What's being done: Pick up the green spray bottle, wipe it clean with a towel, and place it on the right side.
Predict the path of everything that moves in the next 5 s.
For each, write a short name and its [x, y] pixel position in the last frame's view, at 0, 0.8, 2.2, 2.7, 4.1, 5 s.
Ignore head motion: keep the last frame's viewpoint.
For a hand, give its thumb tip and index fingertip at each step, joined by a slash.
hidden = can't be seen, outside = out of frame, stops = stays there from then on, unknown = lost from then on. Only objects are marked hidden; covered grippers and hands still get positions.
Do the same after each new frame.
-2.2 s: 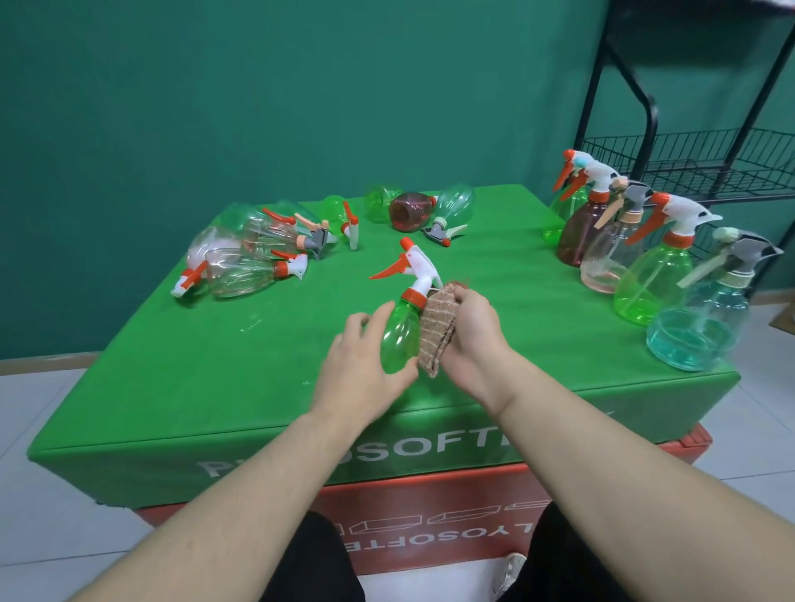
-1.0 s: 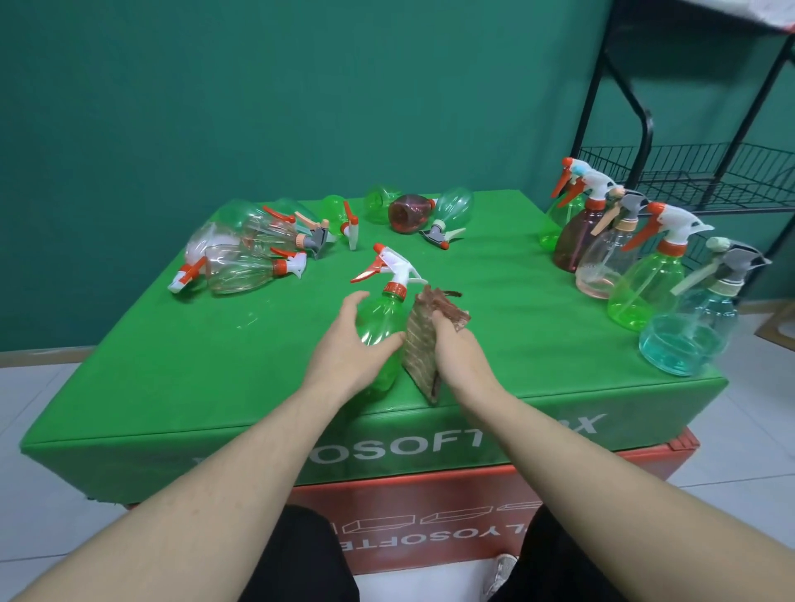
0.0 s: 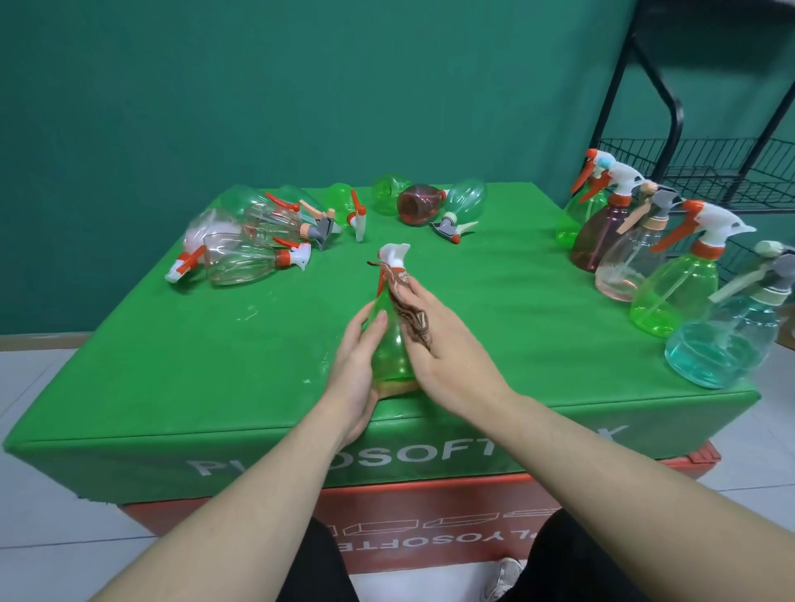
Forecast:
green spray bottle with white and orange trigger: [390, 325] [391, 325] [375, 329] [375, 314] [380, 317] [386, 333]
brown striped towel: [411, 313] [393, 310] [390, 341] [384, 363] [389, 354] [403, 321]
left hand: [387, 317]/[385, 302] [374, 318]/[386, 305] [364, 306]/[375, 316] [354, 308]/[400, 327] [372, 317]/[374, 315] [384, 327]/[385, 313]
right hand: [404, 329]/[393, 281] [385, 318]/[377, 295] [382, 364]/[368, 321] [368, 411]/[357, 356] [384, 387]/[374, 336] [389, 330]/[384, 293]

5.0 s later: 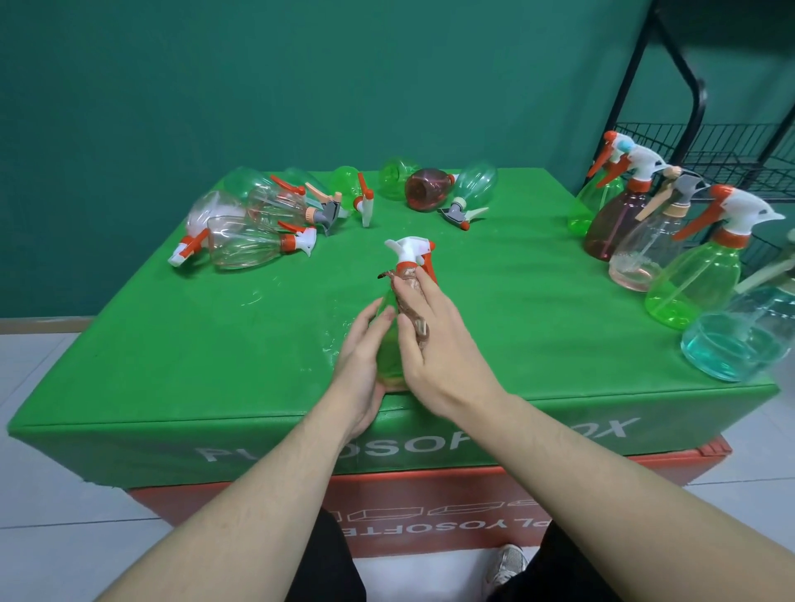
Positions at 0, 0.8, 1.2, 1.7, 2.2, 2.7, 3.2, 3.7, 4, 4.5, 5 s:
green spray bottle with white and orange trigger: [395, 320] [393, 313] [393, 318] [388, 316] [404, 320] [398, 319] [380, 313] [392, 307] [393, 314] [392, 316] [397, 301]
brown striped towel: [414, 308] [409, 331] [405, 286] [409, 326] [427, 341] [414, 291] [401, 327] [411, 340] [405, 301] [410, 312] [407, 344]
left hand: [393, 314]/[394, 299] [390, 301]/[391, 298] [391, 303]/[400, 299] [386, 303]/[390, 300] [401, 298]/[402, 301] [386, 305]/[395, 300] [367, 306]/[379, 301] [387, 297]/[383, 299] [401, 308]/[393, 298] [392, 310]/[392, 301] [391, 304]/[386, 288]
right hand: [400, 316]/[394, 278] [397, 359]/[395, 300] [401, 292]/[390, 261] [404, 356]/[398, 296] [420, 370]/[415, 307] [409, 296]/[399, 264] [398, 352]/[390, 299] [402, 372]/[393, 309] [404, 316]/[393, 275] [406, 320]/[394, 277] [402, 385]/[390, 324]

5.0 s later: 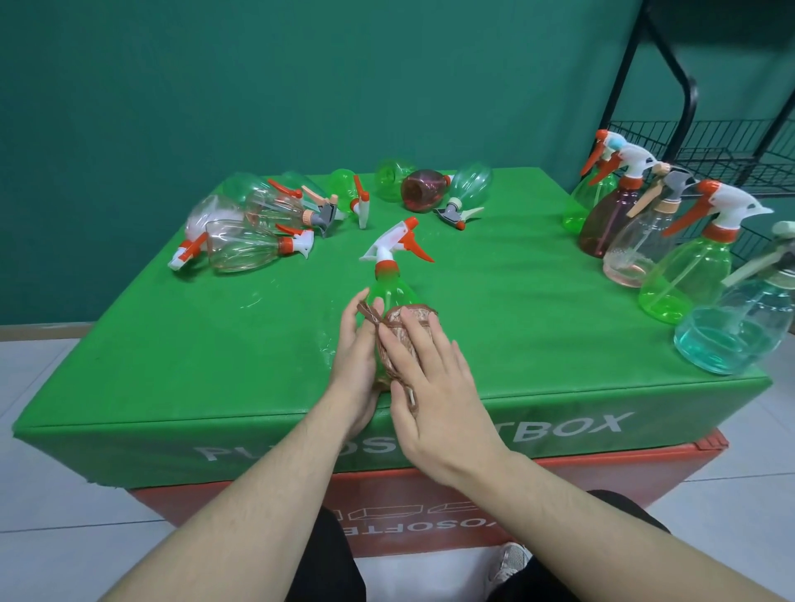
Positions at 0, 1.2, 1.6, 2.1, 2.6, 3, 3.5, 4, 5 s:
brown striped towel: [400, 341] [399, 323] [405, 346] [399, 297] [401, 308] [402, 340] [409, 325] [408, 289] [398, 309]
left hand: [385, 303]/[380, 288] [377, 306]/[379, 294] [382, 303]/[375, 292] [390, 310]/[391, 294] [377, 311]/[384, 298] [379, 302]/[377, 293] [386, 300]/[398, 300] [396, 314]/[390, 301] [382, 304]/[398, 297]
right hand: [396, 382]/[383, 322] [394, 345]/[387, 293] [400, 378]/[392, 316] [397, 314]/[387, 273] [395, 317]/[384, 279] [397, 374]/[389, 311] [402, 349]/[393, 292] [403, 299]/[394, 266] [399, 328]/[387, 282]

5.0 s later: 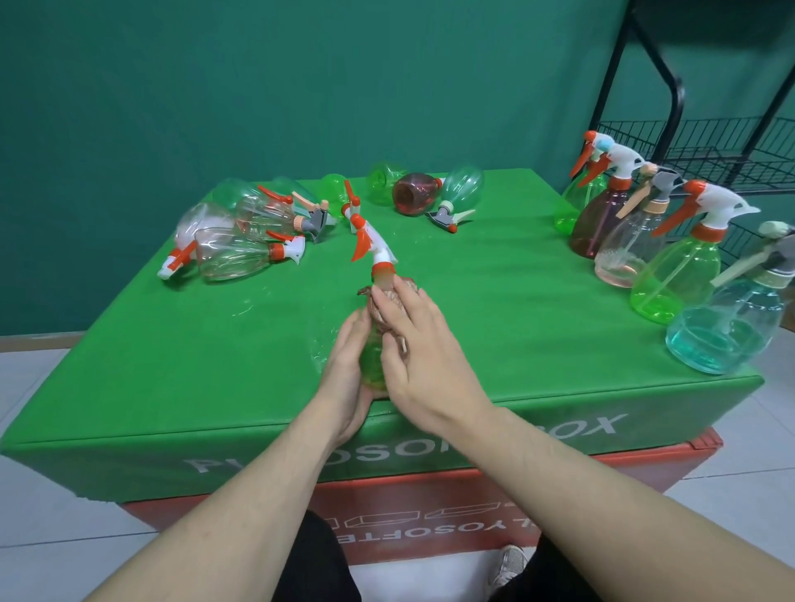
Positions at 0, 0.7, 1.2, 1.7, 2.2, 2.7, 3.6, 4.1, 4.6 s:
green spray bottle with white and orange trigger: [378, 317] [368, 311] [374, 313] [378, 324] [364, 311] [383, 317] [462, 264] [512, 222] [536, 193]
brown striped towel: [388, 315] [384, 336] [394, 330] [398, 300] [390, 349] [402, 287] [481, 354] [555, 299] [549, 262]
left hand: [372, 310]/[389, 303] [369, 303]/[375, 308] [385, 303]/[391, 307] [374, 322]/[400, 316] [375, 313]/[371, 310] [389, 313]/[405, 313] [499, 289]/[445, 250] [543, 236]/[493, 209] [562, 207]/[517, 186]
right hand: [388, 335]/[376, 288] [380, 362]/[374, 303] [391, 357]/[382, 296] [396, 311]/[387, 273] [384, 382]/[377, 319] [400, 295]/[388, 257] [502, 297]/[469, 307] [549, 280]/[561, 250] [537, 270]/[546, 237]

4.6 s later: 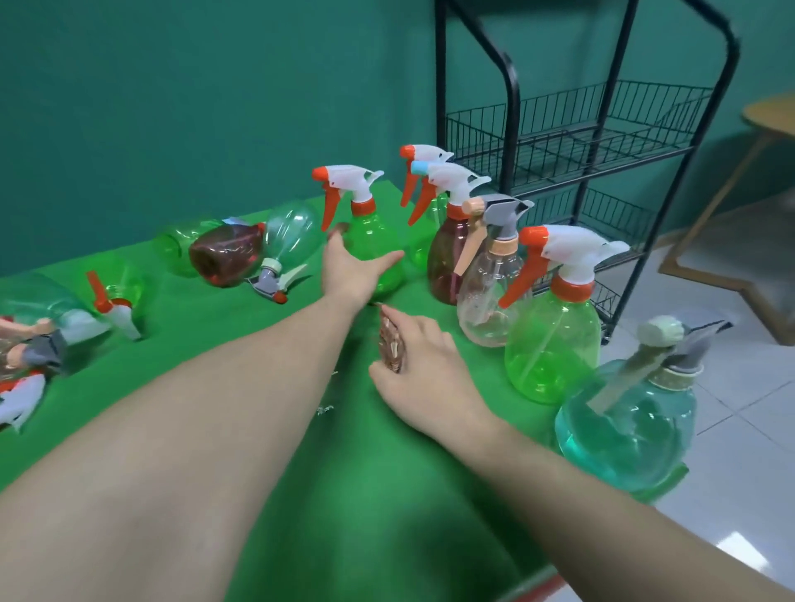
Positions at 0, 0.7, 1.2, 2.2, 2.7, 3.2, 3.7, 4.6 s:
brown striped towel: [393, 343] [353, 354] [320, 317] [302, 377] [298, 392] [245, 511] outside outside
teal spray bottle with gray trigger: [289, 242] [289, 242] [284, 239] [136, 370] [175, 387] [80, 518] outside outside
left hand: [403, 248]/[346, 225] [320, 306]/[309, 286] [292, 293]/[278, 257] [203, 385]/[214, 359] [160, 425]/[194, 360] [53, 601]/[79, 485] outside outside/[36, 586]
right hand: [376, 361]/[384, 303] [340, 374]/[341, 317] [308, 335]/[309, 293] [289, 397]/[288, 348] [284, 416]/[282, 363] [229, 516]/[245, 479] [160, 579]/outside [148, 530]/[77, 568]

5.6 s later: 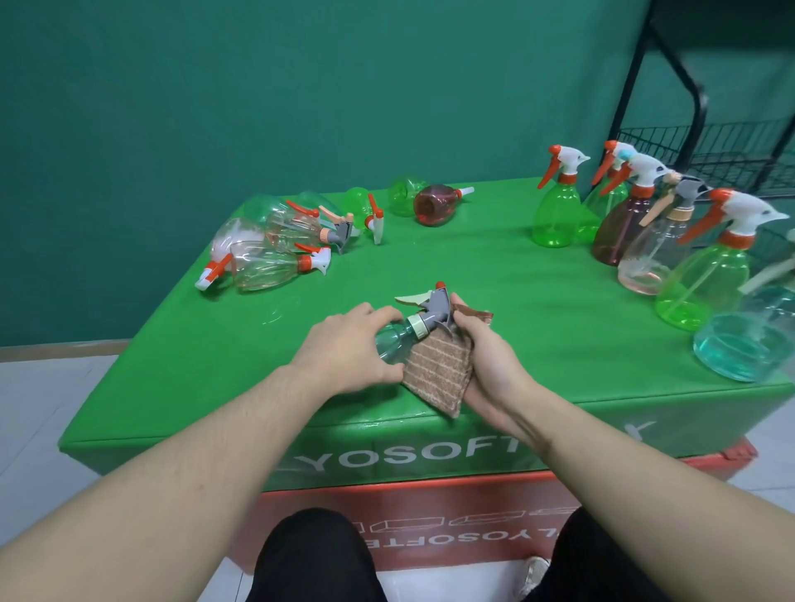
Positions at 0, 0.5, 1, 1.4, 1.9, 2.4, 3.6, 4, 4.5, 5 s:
brown striped towel: [441, 366] [443, 351] [435, 368] [465, 331] [441, 298] [472, 326] [427, 318] [427, 319] [424, 327] [440, 313]
teal spray bottle with gray trigger: [397, 340] [403, 350] [400, 341] [400, 353] [399, 345] [398, 344] [402, 354] [403, 356] [400, 364] [395, 354]
left hand: [411, 362]/[405, 307] [413, 373]/[415, 315] [419, 358]/[403, 307] [411, 369]/[408, 314] [410, 365]/[400, 315] [409, 363]/[400, 314] [413, 370]/[411, 321] [417, 370]/[413, 321] [416, 377]/[417, 327] [412, 374]/[410, 325]
right hand: [451, 314]/[433, 302] [438, 302]/[441, 281] [437, 318]/[442, 289] [463, 297]/[466, 259] [441, 313]/[440, 265] [491, 304]/[478, 268] [437, 333]/[412, 306] [431, 323]/[407, 303] [431, 335]/[398, 318] [453, 317]/[423, 314]

